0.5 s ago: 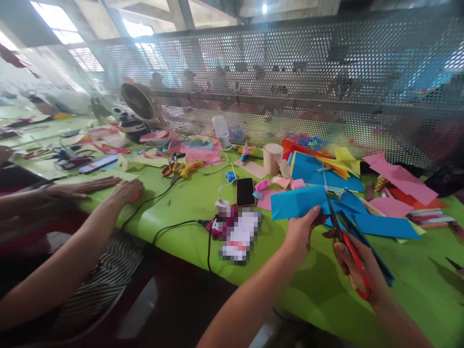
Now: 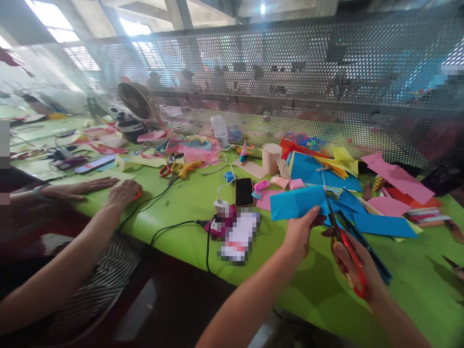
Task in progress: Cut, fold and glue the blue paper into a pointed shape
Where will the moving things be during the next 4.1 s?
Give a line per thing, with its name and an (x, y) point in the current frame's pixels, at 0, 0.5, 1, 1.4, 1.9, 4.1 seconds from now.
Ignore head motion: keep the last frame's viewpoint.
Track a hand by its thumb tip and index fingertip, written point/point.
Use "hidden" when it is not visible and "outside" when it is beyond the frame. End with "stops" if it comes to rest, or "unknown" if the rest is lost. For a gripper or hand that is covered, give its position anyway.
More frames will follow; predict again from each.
blue paper sheet: (299, 203) (301, 204) (306, 205) (306, 205) (306, 206) (338, 231)
left hand: (320, 206)/(318, 209) (322, 208)/(319, 212) (328, 211)/(323, 215) (328, 212)/(323, 215) (329, 212)/(323, 214) (350, 258)/(352, 236)
right hand: (331, 241)/(325, 236) (330, 243)/(324, 231) (334, 242)/(327, 232) (331, 243)/(328, 235) (334, 242)/(328, 235) (365, 236)/(356, 224)

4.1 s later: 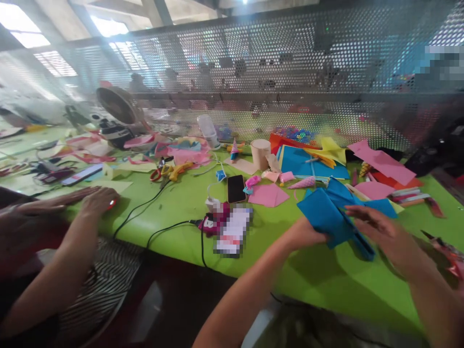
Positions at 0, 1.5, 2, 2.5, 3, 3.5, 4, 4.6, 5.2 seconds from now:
blue paper sheet: (325, 217) (310, 198) (316, 205) (324, 205) (331, 205) (333, 207) (336, 209) stops
long blue utility knife: (360, 240) (352, 199) (358, 204) stops
left hand: (335, 240)/(338, 220) (309, 196)/(305, 200) (310, 197)/(312, 206) (310, 196)/(317, 208) (322, 210)/(317, 209) (322, 210)/(318, 210) (320, 208)/(316, 211) (314, 203)/(312, 208) (317, 210)/(314, 206)
right hand: (347, 218)/(341, 209) (354, 224)/(344, 211) (328, 228)/(323, 211) (342, 220)/(341, 220) (354, 215)/(357, 214) (355, 215)/(358, 212) (357, 214)/(364, 217) (358, 214)/(362, 213) (358, 215)/(363, 208)

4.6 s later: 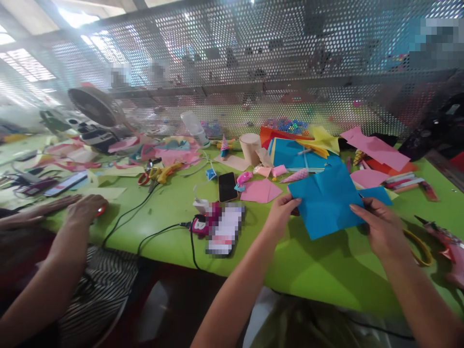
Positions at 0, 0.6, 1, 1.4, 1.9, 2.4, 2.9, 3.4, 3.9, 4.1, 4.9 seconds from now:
blue paper sheet: (327, 201) (328, 199) (334, 222) (336, 220) (333, 196) (326, 199) (331, 232) (339, 259) (337, 265) (333, 258) (327, 245)
left hand: (304, 197)/(303, 201) (308, 204)/(306, 200) (307, 204)/(306, 203) (310, 205)/(311, 203) (308, 199)/(304, 200) (306, 196)/(306, 197) (308, 207)/(305, 193) (317, 301)/(327, 257) (314, 299)/(322, 262) (311, 286)/(318, 259) (300, 248)/(297, 249)
right hand: (350, 204)/(355, 203) (350, 206)/(355, 198) (360, 207)/(365, 210) (359, 208)/(364, 210) (356, 205)/(360, 200) (350, 208)/(352, 201) (349, 214)/(350, 198) (368, 253)/(358, 245) (372, 272)/(359, 265) (370, 270)/(360, 265) (358, 256)/(358, 252)

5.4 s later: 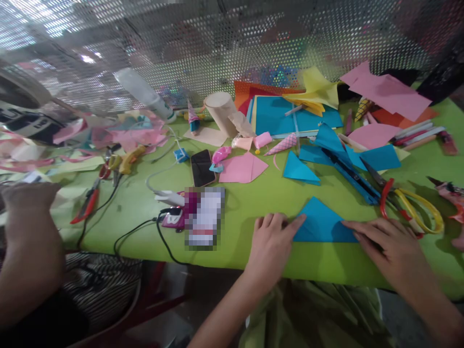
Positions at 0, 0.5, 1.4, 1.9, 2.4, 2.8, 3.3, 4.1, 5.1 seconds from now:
blue paper sheet: (320, 223) (324, 223) (325, 223) (328, 222) (329, 223) (324, 223) (320, 223) (327, 216) (331, 169)
left hand: (288, 230)/(302, 215) (302, 235)/(320, 220) (303, 236)/(325, 223) (304, 242)/(323, 237) (299, 237)/(335, 235) (278, 236)/(308, 232) (254, 252)/(275, 241) (310, 258)/(308, 241) (319, 166)/(304, 178)
right hand: (356, 235)/(344, 223) (358, 238)/(344, 224) (359, 236)/(345, 224) (342, 259)/(328, 240) (358, 272)/(350, 244) (358, 269)/(351, 243) (357, 267)/(352, 243) (343, 237)/(346, 209) (334, 162)/(332, 150)

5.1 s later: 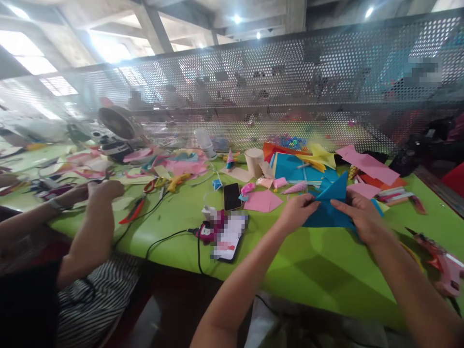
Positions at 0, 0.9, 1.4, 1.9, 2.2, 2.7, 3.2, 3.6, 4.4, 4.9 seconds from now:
blue paper sheet: (330, 206) (328, 214) (327, 209) (321, 200) (327, 205) (328, 211) (330, 211) (329, 213) (335, 205) (333, 207)
left hand: (322, 203)/(312, 211) (317, 209)/(313, 215) (314, 208)/(311, 211) (307, 201)/(305, 205) (308, 206)/(308, 206) (310, 206)/(312, 209) (310, 206)/(312, 208) (309, 206)/(311, 208) (312, 208)/(318, 201) (312, 208)/(318, 199)
right hand: (331, 200)/(330, 194) (328, 205)/(331, 205) (333, 201)/(333, 195) (332, 203)/(337, 199) (328, 205)/(326, 201) (324, 207)/(321, 203) (327, 203)/(326, 204) (324, 205)/(324, 203) stops

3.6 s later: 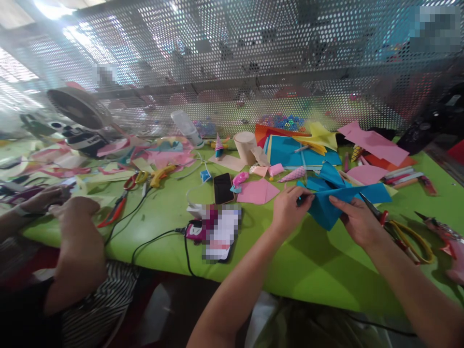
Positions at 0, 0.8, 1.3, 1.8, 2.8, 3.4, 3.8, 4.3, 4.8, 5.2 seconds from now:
blue paper sheet: (334, 204) (340, 194) (338, 196) (336, 197) (334, 194) (331, 189) (330, 187) (332, 187) (336, 190) (339, 189)
left hand: (310, 196)/(311, 198) (313, 198)/(320, 190) (313, 198)/(319, 188) (310, 198)/(317, 187) (312, 202)/(312, 189) (313, 199)/(311, 196) (315, 199)/(310, 193) (314, 200)/(312, 194) (315, 202)/(313, 195) (317, 205)/(315, 195)
right hand: (328, 196)/(327, 193) (327, 197)/(329, 193) (325, 198)/(327, 195) (317, 205)/(321, 195) (320, 202)/(321, 197) (317, 203)/(317, 198) (317, 203)/(317, 198) (318, 201)/(321, 199) stops

